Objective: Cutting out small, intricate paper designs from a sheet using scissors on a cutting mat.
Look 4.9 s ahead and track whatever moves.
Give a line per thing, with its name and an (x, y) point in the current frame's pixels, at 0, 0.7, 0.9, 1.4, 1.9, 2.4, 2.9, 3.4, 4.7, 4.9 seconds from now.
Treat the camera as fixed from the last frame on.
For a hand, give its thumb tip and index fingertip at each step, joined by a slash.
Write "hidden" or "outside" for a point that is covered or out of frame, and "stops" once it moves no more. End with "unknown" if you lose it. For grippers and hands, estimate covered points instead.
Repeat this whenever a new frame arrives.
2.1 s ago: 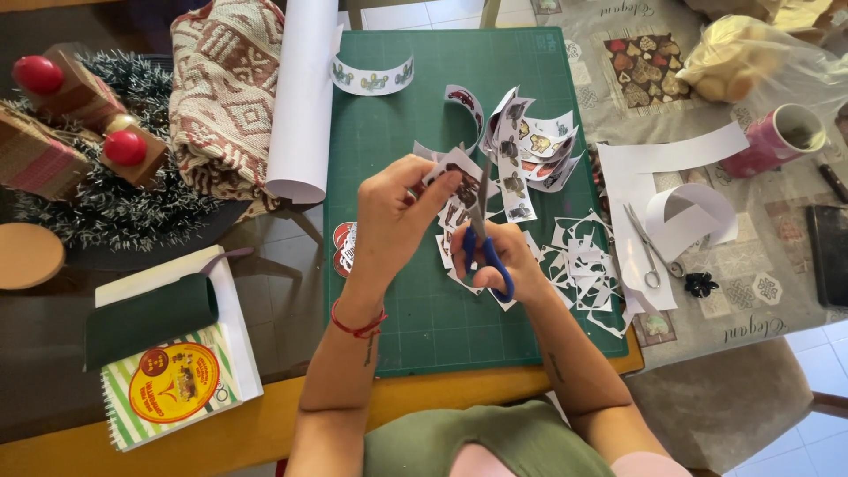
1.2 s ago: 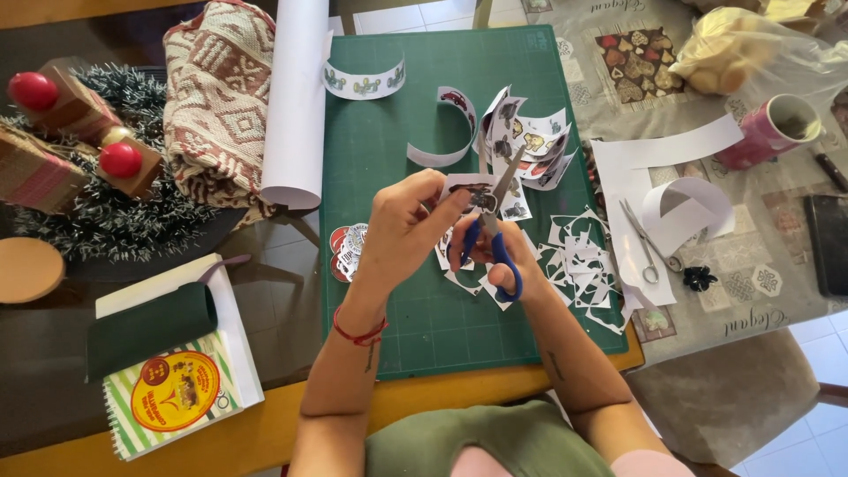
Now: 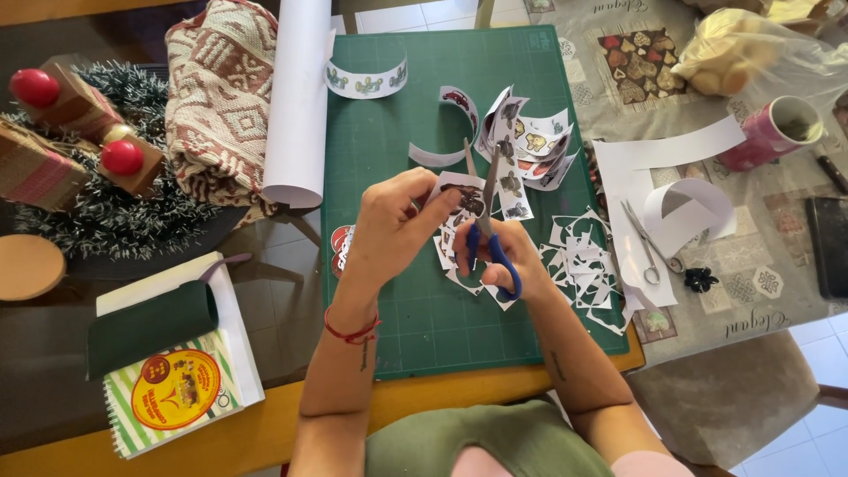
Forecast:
blue-handled scissors: (484, 221) (502, 217) (496, 217) (478, 223) (472, 226) (470, 225) (474, 223) (475, 222) (480, 218) (485, 219)
small paper piece with dark brown design: (462, 195) (488, 200) (479, 197) (450, 179) (443, 177) (440, 177) (449, 173) (455, 184) (460, 187) (469, 191)
left hand: (455, 192)/(440, 213) (486, 213)/(475, 230) (475, 208)/(462, 216) (446, 178)/(443, 189) (440, 172)/(438, 182) (435, 171)/(430, 184) (444, 177)/(435, 199) (452, 182)/(435, 203) (457, 185)/(443, 204) (466, 191)/(449, 211)
right hand: (489, 286)/(453, 249) (494, 282)/(465, 247) (498, 278)/(463, 245) (483, 285)/(453, 253) (472, 287)/(452, 261) (465, 286)/(457, 264) (463, 280)/(454, 255) (470, 283)/(449, 250) (475, 280)/(457, 252) (481, 280)/(453, 247)

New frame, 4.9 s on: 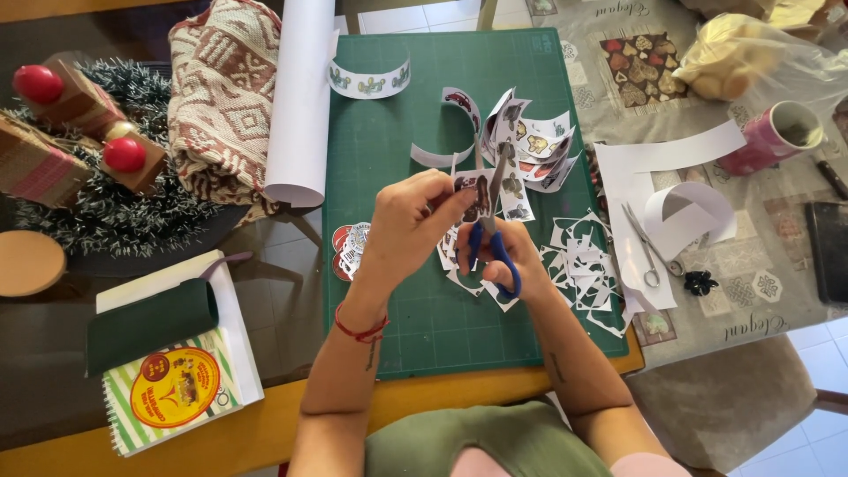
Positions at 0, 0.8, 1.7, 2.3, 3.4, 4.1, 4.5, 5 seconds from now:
small paper piece with dark brown design: (472, 192) (465, 189) (472, 196) (478, 201) (450, 185) (468, 191) (462, 189) (471, 193)
left hand: (469, 192)/(452, 212) (461, 190)/(450, 205) (466, 187)/(463, 204) (473, 192)/(468, 207) (448, 175)/(446, 187) (466, 193)/(458, 206) (460, 189)/(453, 196) (467, 190)/(465, 200)

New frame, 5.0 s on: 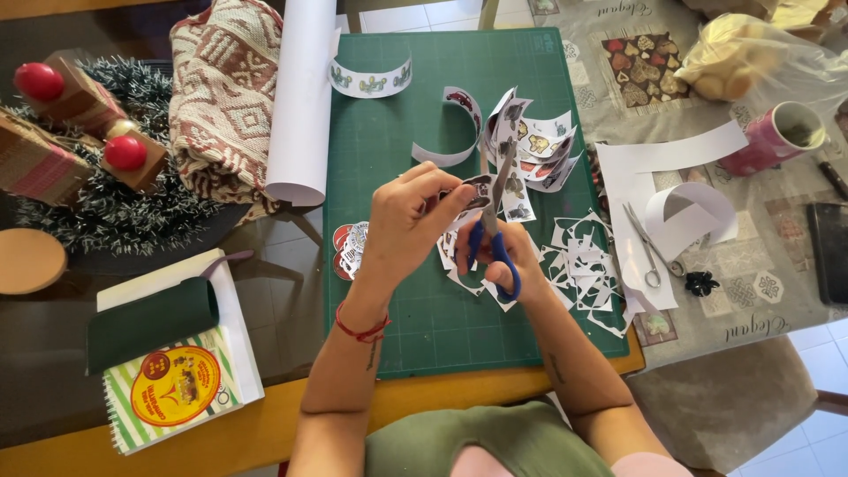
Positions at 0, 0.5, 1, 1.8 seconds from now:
small paper piece with dark brown design: (472, 192) (461, 189) (478, 197) (452, 187)
left hand: (468, 189)/(465, 200) (461, 184)/(456, 193) (474, 193)/(469, 202) (456, 180)/(452, 189)

